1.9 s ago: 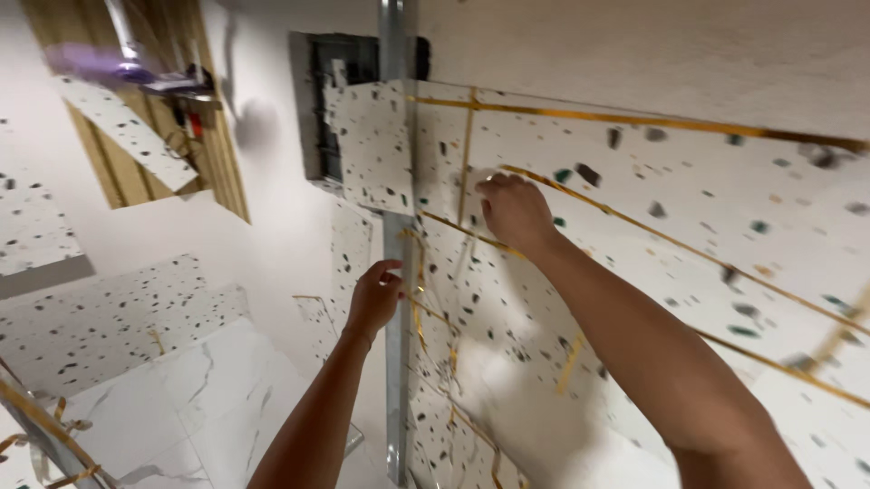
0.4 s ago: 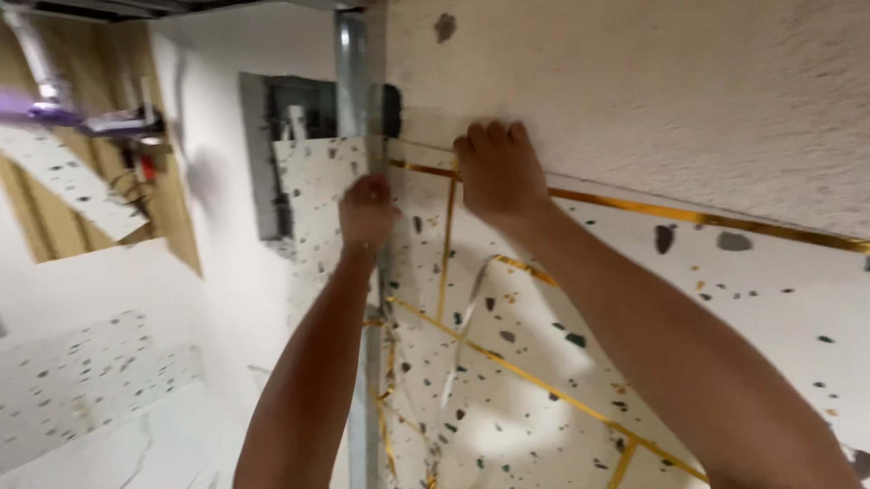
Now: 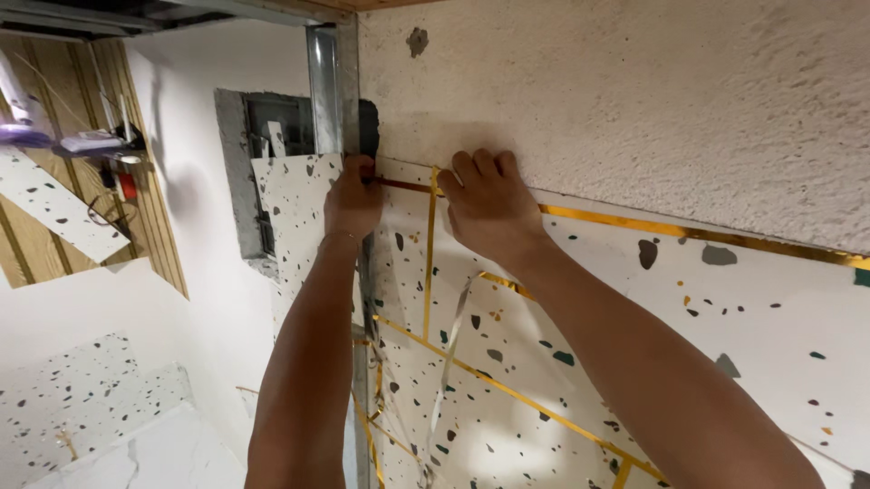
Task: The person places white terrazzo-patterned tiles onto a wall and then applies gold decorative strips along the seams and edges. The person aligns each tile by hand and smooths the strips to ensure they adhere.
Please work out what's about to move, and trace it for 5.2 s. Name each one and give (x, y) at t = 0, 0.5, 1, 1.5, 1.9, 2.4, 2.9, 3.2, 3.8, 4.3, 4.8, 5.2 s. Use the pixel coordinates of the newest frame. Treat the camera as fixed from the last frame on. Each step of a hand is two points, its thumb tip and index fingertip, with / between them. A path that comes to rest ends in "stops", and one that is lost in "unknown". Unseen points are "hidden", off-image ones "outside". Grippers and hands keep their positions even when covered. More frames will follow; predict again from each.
left hand: (375, 183)/(369, 161) (365, 192)/(370, 170) (370, 181)/(370, 169) (385, 198)/(379, 169) (372, 180)/(377, 170) (343, 217)/(346, 182) (303, 283)/(308, 242) (340, 284)/(344, 249) (378, 199)/(382, 180) (395, 181)/(392, 182) (407, 176)/(404, 176) (403, 183)/(418, 174)
right hand: (456, 200)/(452, 179) (456, 201)/(453, 183) (458, 195)/(461, 185) (456, 197)/(458, 184) (455, 194)/(458, 186) (425, 206)/(427, 174) unknown

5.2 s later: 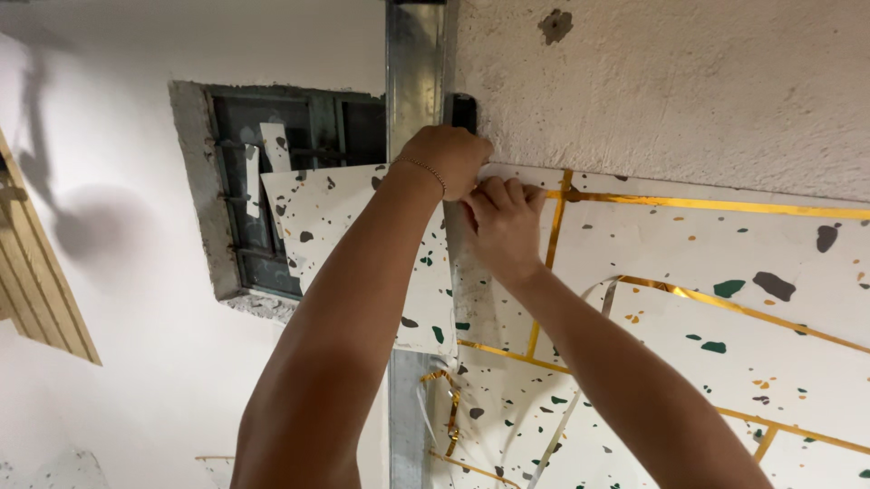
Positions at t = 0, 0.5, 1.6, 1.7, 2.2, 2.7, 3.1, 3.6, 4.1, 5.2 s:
long gold decorative strip: (673, 202) (674, 206) (660, 205) (663, 203) (666, 204) (667, 200) (691, 194) outside outside hidden
left hand: (459, 180)/(470, 168) (463, 185)/(469, 166) (457, 183)/(467, 156) (451, 180)/(465, 158) (457, 181)/(461, 176) (461, 182)/(472, 160) (465, 161)/(456, 126) (546, 152)/(537, 138) (757, 343)/(711, 329) outside
right hand: (462, 202)/(468, 201) (459, 196)/(473, 199) (459, 209)/(462, 207) (459, 208)/(462, 206) (459, 202)/(464, 204) (493, 222)/(496, 222) (546, 258)/(547, 261) (731, 334)/(742, 334) (864, 461)/outside outside

